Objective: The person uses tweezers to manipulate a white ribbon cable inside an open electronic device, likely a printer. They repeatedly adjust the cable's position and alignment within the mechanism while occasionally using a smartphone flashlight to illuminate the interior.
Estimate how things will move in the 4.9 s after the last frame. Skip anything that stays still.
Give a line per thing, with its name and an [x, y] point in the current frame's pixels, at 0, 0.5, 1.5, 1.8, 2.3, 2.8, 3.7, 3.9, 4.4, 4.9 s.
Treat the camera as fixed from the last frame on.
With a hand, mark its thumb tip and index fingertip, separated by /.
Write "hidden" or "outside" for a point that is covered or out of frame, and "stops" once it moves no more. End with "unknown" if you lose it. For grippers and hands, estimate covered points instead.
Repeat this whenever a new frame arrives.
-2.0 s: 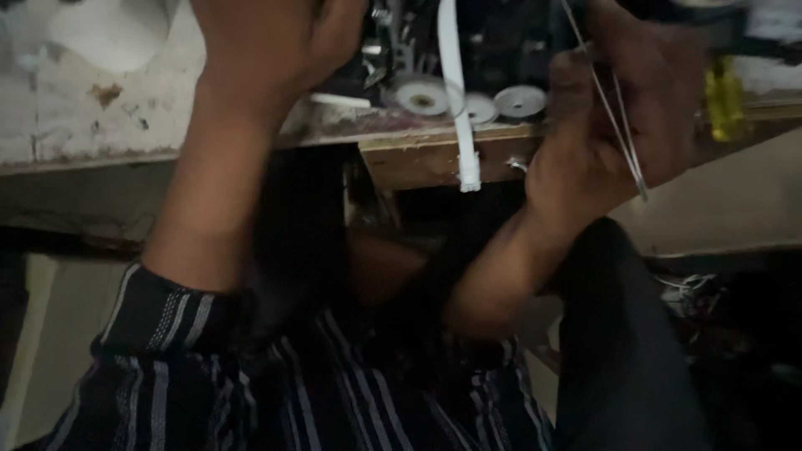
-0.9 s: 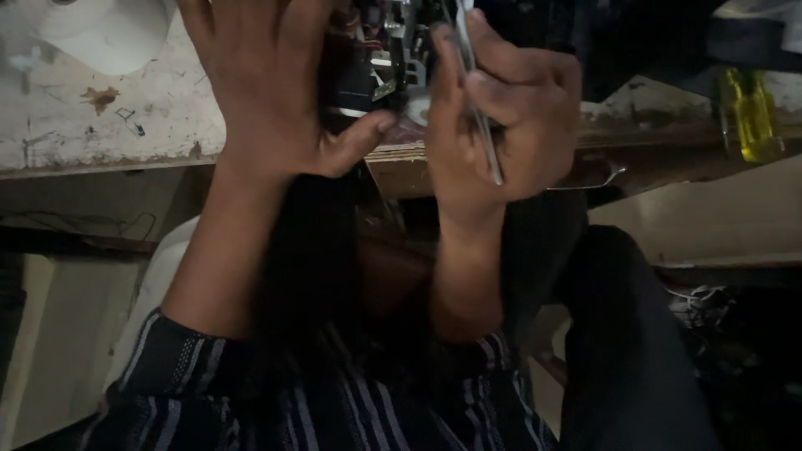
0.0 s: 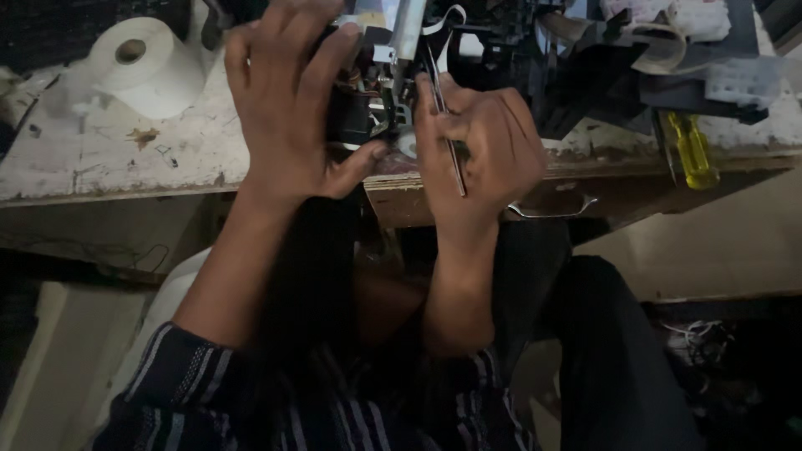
metal tweezers: [445, 119] [441, 119] [445, 122] [444, 122] [441, 119] [441, 120] [618, 141] [650, 177] [579, 140] [460, 67]
white ribbon cable: [444, 48] [445, 49] [448, 57] [447, 57] [446, 55] [444, 55] [447, 126] stops
left hand: [388, 142]/[347, 29] [389, 142]/[348, 29] [385, 143]/[351, 29] [391, 139]/[350, 30] [390, 139]/[346, 29] [387, 145]/[344, 34] [388, 140]/[336, 21] [372, 144]/[313, 26] [377, 141]/[322, 32] [394, 139]/[355, 34]
right hand: [427, 78]/[444, 127] [426, 78]/[438, 128] [429, 72]/[436, 126] [428, 75]/[438, 129] [427, 73]/[435, 122] [425, 72]/[436, 130] [639, 157]/[625, 118] [623, 130]/[648, 97] [537, 97]/[564, 72] [420, 48]/[432, 37]

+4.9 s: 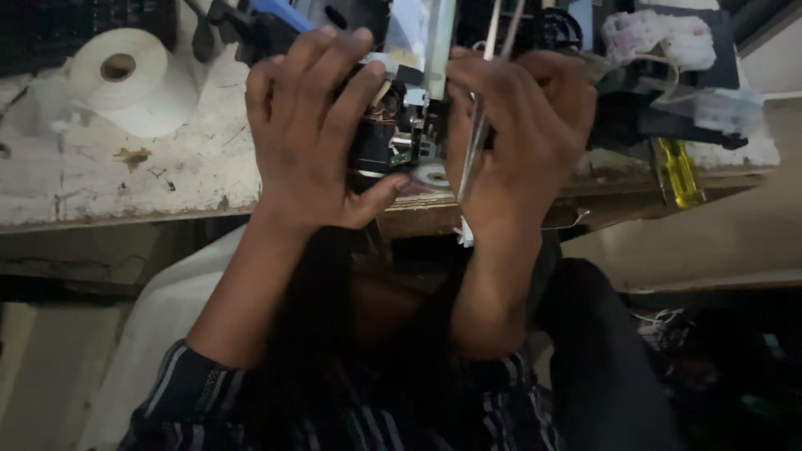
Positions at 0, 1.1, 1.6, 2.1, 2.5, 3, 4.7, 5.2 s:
metal tweezers: [484, 100] [502, 103] [493, 110] [485, 117] [472, 107] [487, 111] [520, 154] hidden
white ribbon cable: [466, 231] [466, 231] [466, 231] [466, 231] [466, 231] [466, 231] [484, 170] [440, 138]
right hand: [444, 81]/[455, 69] [498, 74]/[512, 65] unknown

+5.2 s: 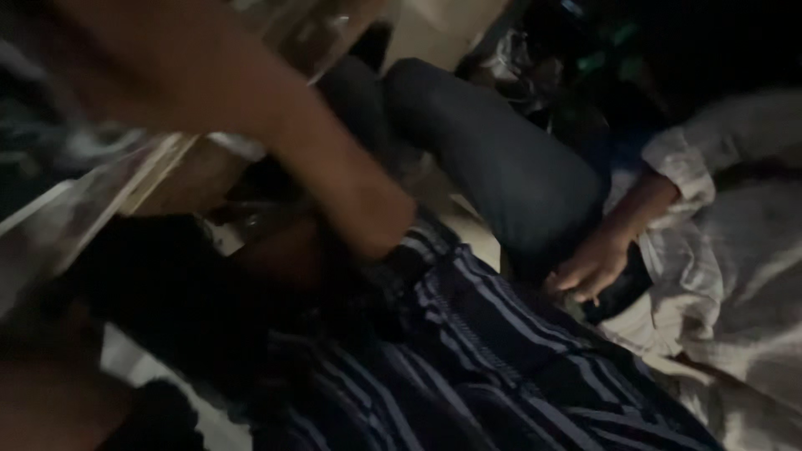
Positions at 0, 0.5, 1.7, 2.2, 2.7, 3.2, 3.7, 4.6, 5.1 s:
metal tweezers: hidden hidden [428, 84] [424, 91] [416, 100] [398, 117] [413, 110] [383, 117] [396, 117]
white ribbon cable: [310, 104] [240, 77] [362, 115] [367, 114] [366, 105] stops
left hand: [187, 53]/[170, 47] [144, 5]/[145, 15] [305, 36]/[300, 26] [309, 37]/[307, 32] [313, 46]/[309, 38] [315, 44]/[308, 36] [314, 47]/[306, 37] [292, 26]/outside [295, 48]/[291, 37]

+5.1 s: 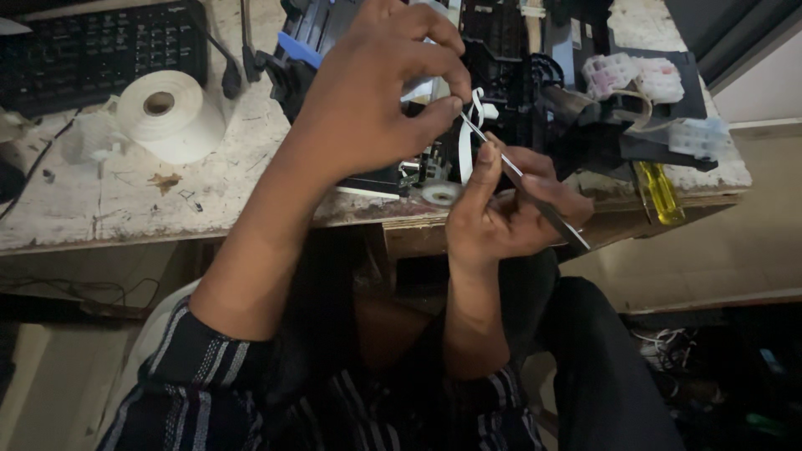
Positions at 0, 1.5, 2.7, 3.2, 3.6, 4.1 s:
metal tweezers: [524, 180] [517, 190] [487, 206] [504, 202] [512, 198] [506, 196]
left hand: [449, 107]/[449, 97] [450, 119]/[452, 109] [449, 122]/[465, 109] [451, 122]/[461, 114] stops
right hand: [494, 149]/[532, 173] [492, 155]/[526, 177] [468, 165]/[494, 205] [483, 162]/[515, 197] [488, 158]/[522, 193] [480, 158]/[514, 193]

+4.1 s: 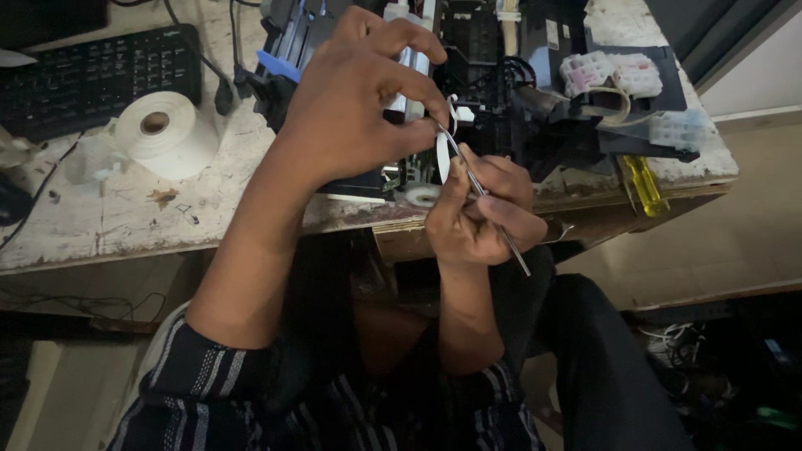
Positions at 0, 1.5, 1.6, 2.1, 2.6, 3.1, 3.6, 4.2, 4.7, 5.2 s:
metal tweezers: [484, 198] [463, 187] [459, 191] [483, 194] [486, 194] [490, 199] [485, 198] [471, 194] [478, 199] [464, 202]
white ribbon cable: [442, 153] [447, 126] [446, 126] [442, 153] [442, 155] [444, 159] [443, 157] [443, 145] [440, 152] [442, 142]
left hand: [428, 131]/[436, 122] [403, 99]/[417, 50] [407, 109]/[420, 74] [423, 118]/[431, 106] [426, 115]/[430, 106] [434, 118]/[439, 104] [432, 121]/[436, 109] [426, 105]/[426, 89] [428, 114]/[427, 104] [426, 116]/[432, 117]
right hand: [457, 162]/[491, 194] [442, 151]/[466, 176] [439, 155]/[464, 181] [459, 156]/[490, 188] [467, 161]/[500, 189] [466, 168]/[502, 191] [459, 167]/[494, 189] [449, 158]/[477, 189] [454, 163]/[483, 190] [438, 165]/[472, 197]

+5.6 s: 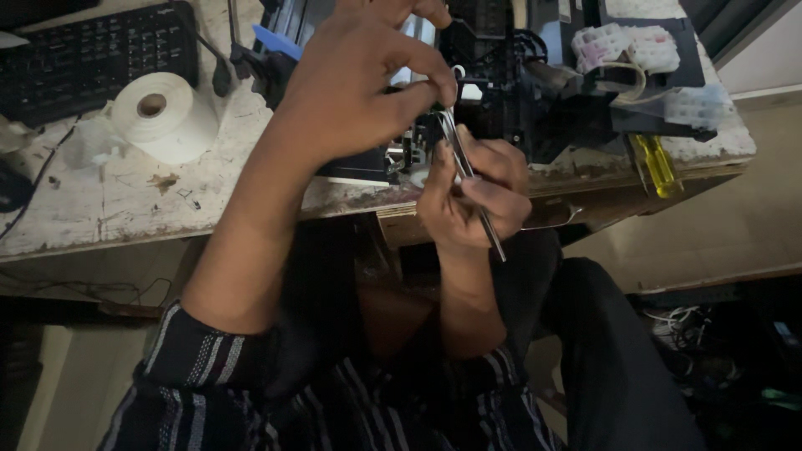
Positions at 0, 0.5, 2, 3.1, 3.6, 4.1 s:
metal tweezers: [471, 183] [499, 179] [501, 174] [461, 172] [465, 175] [464, 162]
white ribbon cable: [449, 115] [450, 132] [448, 137] [450, 105] stops
left hand: [426, 93]/[439, 95] [427, 107]/[432, 100] [423, 112]/[417, 102] [417, 76]/[424, 57] [434, 131]/[416, 115] [468, 232]/[487, 221]
right hand: [444, 143]/[477, 174] [465, 145]/[506, 166] [472, 142]/[510, 167] [444, 123]/[454, 165] [444, 117]/[453, 158] [435, 132]/[458, 161]

